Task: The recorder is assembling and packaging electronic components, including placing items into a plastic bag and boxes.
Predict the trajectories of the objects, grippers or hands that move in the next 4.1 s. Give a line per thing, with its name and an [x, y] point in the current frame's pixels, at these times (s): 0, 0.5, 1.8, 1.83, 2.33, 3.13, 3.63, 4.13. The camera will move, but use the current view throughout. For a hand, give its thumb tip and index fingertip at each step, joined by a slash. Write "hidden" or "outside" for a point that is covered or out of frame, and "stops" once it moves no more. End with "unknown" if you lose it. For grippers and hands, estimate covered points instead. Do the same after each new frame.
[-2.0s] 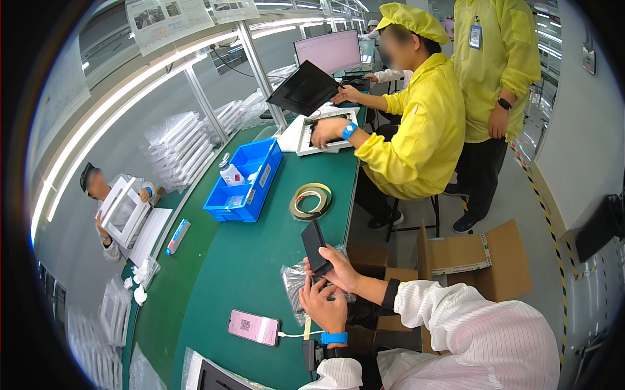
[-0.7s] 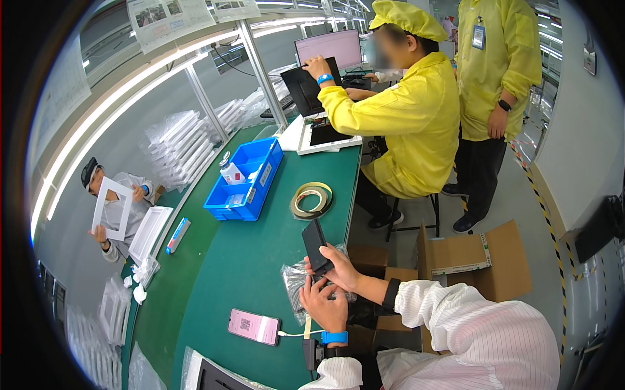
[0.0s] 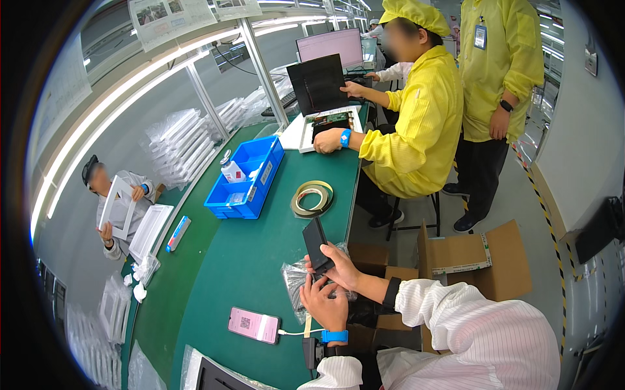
small black rectangular plastic cover: [317, 246] [317, 245] [297, 245] [296, 249] [300, 275] [305, 273] [303, 241] [320, 240]
right hand: [323, 245]/[315, 248] [322, 245]/[313, 247] [305, 259]/[299, 238] [306, 266]/[298, 241] [319, 290]/[296, 262] [321, 287]/[302, 258] [312, 258]/[310, 229] [334, 233]/[313, 240]

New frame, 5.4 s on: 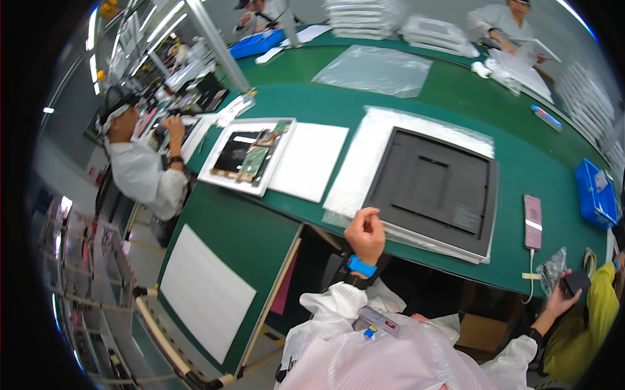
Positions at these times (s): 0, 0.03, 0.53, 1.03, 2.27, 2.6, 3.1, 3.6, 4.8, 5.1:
white-framed device with black back: [433, 190] [433, 190] [433, 190] [433, 190] [433, 190] [433, 190] [433, 190] [433, 190] [458, 187] [489, 161]
left hand: [370, 214]/[374, 211] [368, 214]/[372, 212] [361, 216]/[364, 213] [359, 217]/[362, 215] [374, 215]/[377, 211] [379, 207]/[381, 206] [379, 238]/[379, 233] [421, 254]/[451, 244] [462, 248]/[475, 251] [478, 218]/[497, 222]

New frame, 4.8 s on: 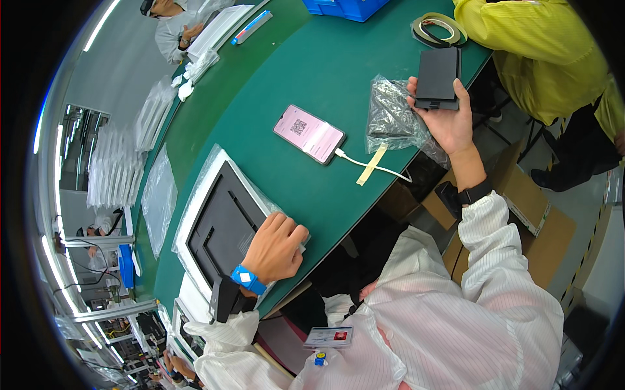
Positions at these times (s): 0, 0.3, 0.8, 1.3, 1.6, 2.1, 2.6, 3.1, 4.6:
small black rectangular plastic cover: [437, 78] [443, 78] [434, 75] [407, 62] [415, 57] [378, 211] [404, 189] hidden hidden
white-framed device with black back: [232, 226] [197, 209] [208, 212] [241, 225] [242, 222] [242, 206] stops
left hand: [290, 249]/[299, 237] [236, 258]/[240, 245] [246, 260]/[248, 250] [300, 246]/[292, 238] [300, 244]/[293, 239] [348, 231]/[341, 199] [407, 197]/[397, 172] unknown
right hand: [460, 78]/[427, 73] [465, 78]/[430, 72] [453, 72]/[421, 68] [411, 84]/[417, 58] [414, 80]/[423, 57] [384, 247]/[380, 189] [442, 204]/[429, 198] [421, 166]/[428, 156] [375, 128]/[376, 126]

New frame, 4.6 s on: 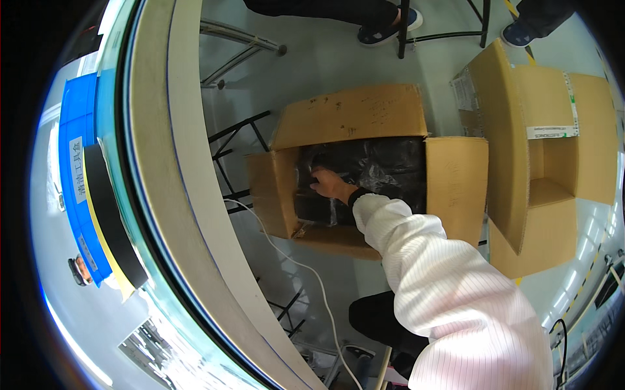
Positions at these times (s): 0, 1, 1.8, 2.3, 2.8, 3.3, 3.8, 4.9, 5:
clear plastic bag of small dark parts: [295, 377] [295, 377] [214, 346] [239, 365] stops
small bagged black part: hidden [389, 212] [450, 187] [487, 170] [487, 170] [487, 170] hidden hidden hidden
open cardboard box with printed tape: [542, 166] [542, 166] [542, 166] [542, 166] [548, 174] [546, 163] [545, 143] [532, 120] [533, 118]
right hand: [311, 187]/[311, 178] [378, 280]/[379, 245] [148, 371]/[147, 366] [384, 370]/[374, 378] [479, 234]/[492, 207] [471, 204]/[477, 192] [496, 181]/[509, 155] [466, 152]/[472, 150] [470, 151]/[477, 152]

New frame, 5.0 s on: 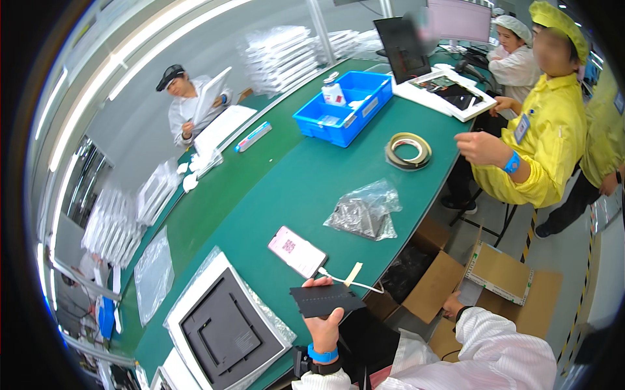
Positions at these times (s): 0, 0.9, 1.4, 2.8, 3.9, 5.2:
small black rectangular plastic cover: [326, 299] [326, 301] [326, 301] [342, 321] [279, 331] [290, 303]
left hand: [341, 306]/[311, 280] [345, 309]/[312, 279] [344, 309]/[311, 280] [361, 331]/[329, 299] outside/[240, 383] outside
right hand: [447, 290]/[449, 299] [446, 295]/[453, 295] [446, 294]/[450, 297] [388, 312]/[379, 282] [297, 364]/[283, 312] [301, 334]/[294, 292]

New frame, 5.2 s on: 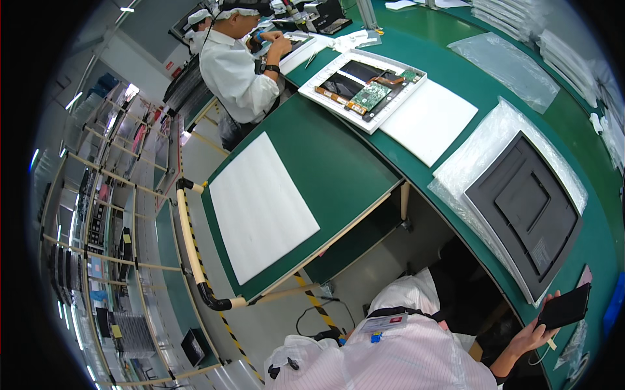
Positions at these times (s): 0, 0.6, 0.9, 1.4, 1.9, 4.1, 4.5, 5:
small black rectangular plastic cover: [564, 307] [560, 302] [561, 276] [552, 266] [529, 333] [477, 341] [479, 345] [479, 357]
left hand: [362, 333]/[362, 331] [357, 315]/[358, 313] [355, 309]/[357, 308] [352, 316]/[355, 314] [333, 329]/[336, 326] [479, 345]/[479, 333] [481, 351]/[485, 335] [471, 366]/[488, 349]
right hand: [545, 322]/[564, 302] [538, 321]/[560, 300] [541, 300]/[566, 274] [531, 297]/[558, 257] [505, 357]/[528, 324] [460, 351]/[480, 347] [463, 351]/[481, 349] [458, 366]/[484, 363]

